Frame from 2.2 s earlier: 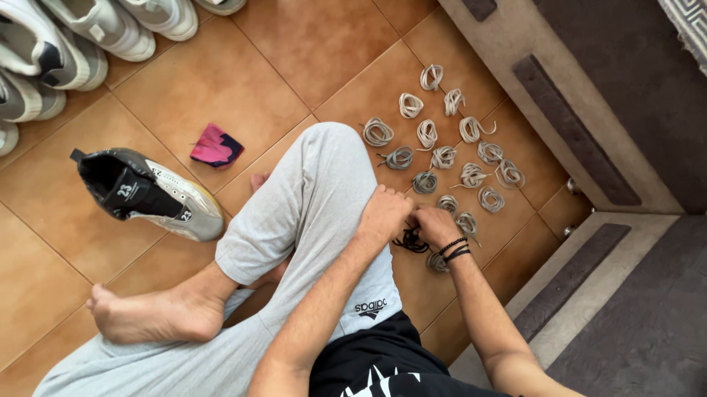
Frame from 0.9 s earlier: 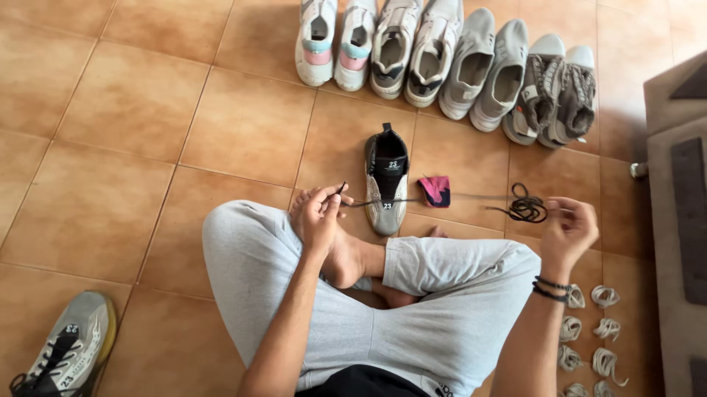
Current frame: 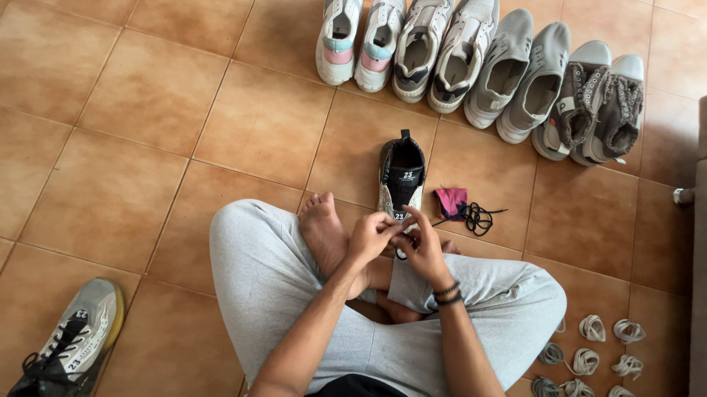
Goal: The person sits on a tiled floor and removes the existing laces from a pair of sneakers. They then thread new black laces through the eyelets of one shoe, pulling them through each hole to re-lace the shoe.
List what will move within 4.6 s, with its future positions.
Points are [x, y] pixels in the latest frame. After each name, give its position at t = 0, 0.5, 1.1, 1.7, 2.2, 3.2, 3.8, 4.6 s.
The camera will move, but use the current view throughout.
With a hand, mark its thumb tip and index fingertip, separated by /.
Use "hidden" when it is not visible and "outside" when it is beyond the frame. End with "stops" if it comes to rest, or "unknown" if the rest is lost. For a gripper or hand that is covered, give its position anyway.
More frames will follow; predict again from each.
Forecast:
black shoelace: [475, 218] [478, 216] [478, 215] [476, 215] [479, 217] [462, 224] [401, 210] [430, 219]
left hand: [398, 224]/[397, 225] [396, 205]/[380, 199] [389, 206]/[384, 204] [386, 207]/[383, 204] [378, 208]/[372, 207] [381, 209]/[375, 207] [331, 186]/[324, 183] [271, 177]/[266, 177]
right hand: [399, 239]/[403, 214] [406, 206]/[406, 201] [400, 201]/[397, 200] [397, 202]/[394, 200] [396, 202]/[399, 199] [407, 209]/[410, 203] [463, 231]/[464, 226] [664, 252]/[664, 250]

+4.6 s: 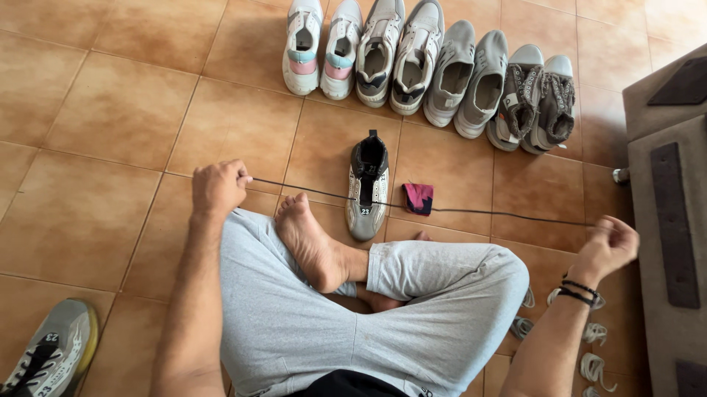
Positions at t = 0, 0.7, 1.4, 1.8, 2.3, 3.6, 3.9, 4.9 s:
black shoelace: [403, 206] [403, 195] [311, 189] [311, 181] [311, 179] [315, 182] [314, 182] [320, 189]
black, white and grey sneaker: [368, 189] [368, 189] [368, 189] [368, 189] [374, 173] stops
left hand: [251, 177]/[245, 177] [350, 175]/[355, 172] [379, 194]/[380, 195] [365, 183]/[368, 181] [372, 186]/[374, 187] [370, 193]/[372, 192] [371, 194]/[374, 192] [376, 193]/[377, 186]
right hand: [608, 219]/[608, 218] [467, 209]/[468, 205] [391, 195]/[386, 188] [382, 192]/[391, 182] [382, 193]/[390, 180] [385, 200]/[387, 190] [384, 200]/[386, 191] [434, 197]/[431, 193]

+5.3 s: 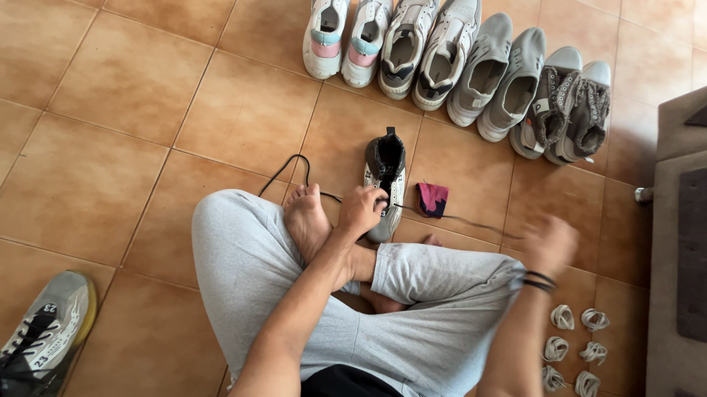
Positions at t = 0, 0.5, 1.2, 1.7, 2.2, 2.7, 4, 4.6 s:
black shoelace: [400, 206] [384, 207] [402, 212] [424, 241] [532, 239] [516, 294] [544, 275] [555, 234]
black, white and grey sneaker: [383, 185] [395, 197] stops
left hand: [383, 203]/[384, 198] [358, 211]/[359, 201] [364, 192]/[360, 193] [408, 237]/[404, 232] [561, 297]/[553, 284] [618, 242]/[635, 214] outside outside
right hand: [531, 229]/[546, 218] [408, 214]/[416, 212] [479, 224]/[485, 224] [474, 232]/[472, 228] [547, 245]/[550, 231] [636, 245]/[638, 231] outside outside

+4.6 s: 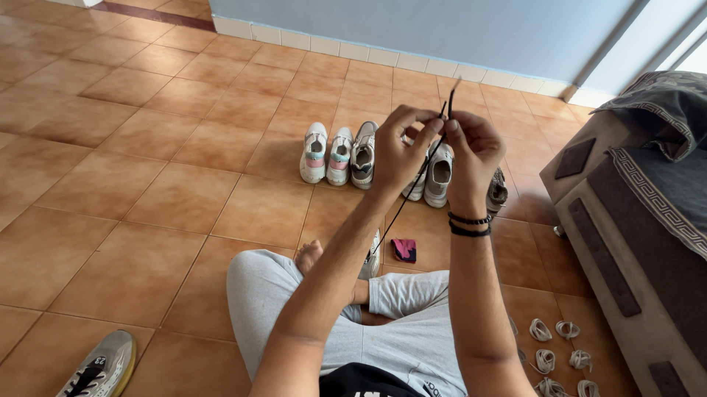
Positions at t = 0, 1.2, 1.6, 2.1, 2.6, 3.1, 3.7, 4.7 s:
black shoelace: [411, 190] [411, 187] [406, 187] [409, 173] [401, 177] [394, 180] [392, 187] [366, 266]
left hand: [440, 120]/[438, 118] [443, 98]/[438, 102] [442, 92]/[441, 93] [439, 89]/[438, 93] [439, 98]/[434, 100] [435, 92]/[438, 95] [435, 90]/[437, 93] [191, 218]/[156, 207]
right hand: [453, 122]/[452, 116] [451, 101]/[449, 102] [457, 89]/[458, 93] [446, 84]/[449, 85] [439, 91]/[439, 89] [438, 84]/[434, 85] [440, 82]/[434, 79] [527, 237]/[519, 230]

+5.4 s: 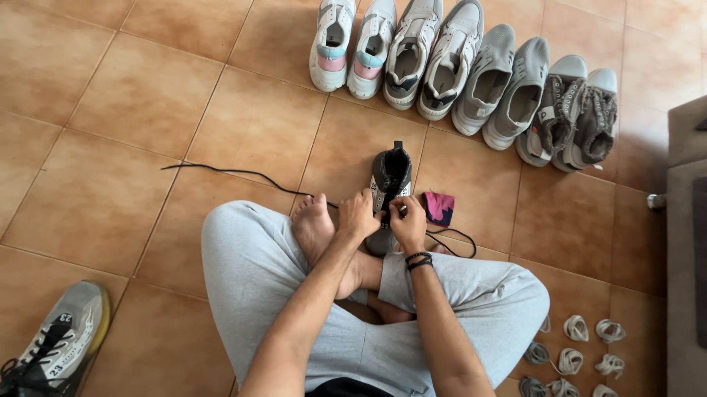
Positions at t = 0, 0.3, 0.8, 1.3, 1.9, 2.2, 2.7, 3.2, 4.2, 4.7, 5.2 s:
black shoelace: [331, 204] [336, 205] [333, 206] [371, 213] [367, 216] [369, 213] [339, 187] [324, 183] [327, 202] stops
left hand: [382, 214]/[366, 199] [383, 212]/[370, 203] [384, 213]/[377, 209] [357, 205]/[356, 206] [364, 205]/[360, 197] [365, 208]/[363, 204] [286, 152]/[283, 146] [373, 214]/[369, 207] [370, 225]/[364, 214] [371, 221]/[365, 216] [370, 217]/[366, 214]

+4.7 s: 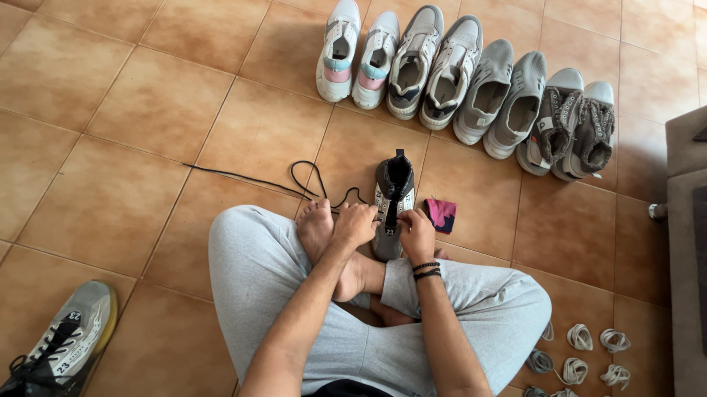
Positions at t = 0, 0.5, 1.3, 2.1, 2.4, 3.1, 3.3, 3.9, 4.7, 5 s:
black shoelace: [337, 205] [335, 208] [329, 207] [320, 196] [318, 189] [334, 213] [330, 209] [343, 223] [332, 211] [333, 212]
left hand: [377, 223]/[372, 218] [377, 219]/[373, 215] [375, 203]/[371, 204] [368, 225]/[365, 221] [373, 214]/[367, 215] [321, 194]/[327, 187] [310, 192]/[316, 181] [338, 167]/[338, 149] [392, 207]/[390, 207] [390, 212]/[387, 211]
right hand: [400, 220]/[401, 217] [405, 216]/[405, 213] [398, 222]/[395, 215] [406, 227]/[405, 223] [399, 232]/[400, 224] [339, 235]/[348, 236] [338, 236]/[346, 238] [370, 229]/[364, 221] [404, 212]/[408, 205] [409, 216]/[410, 208]

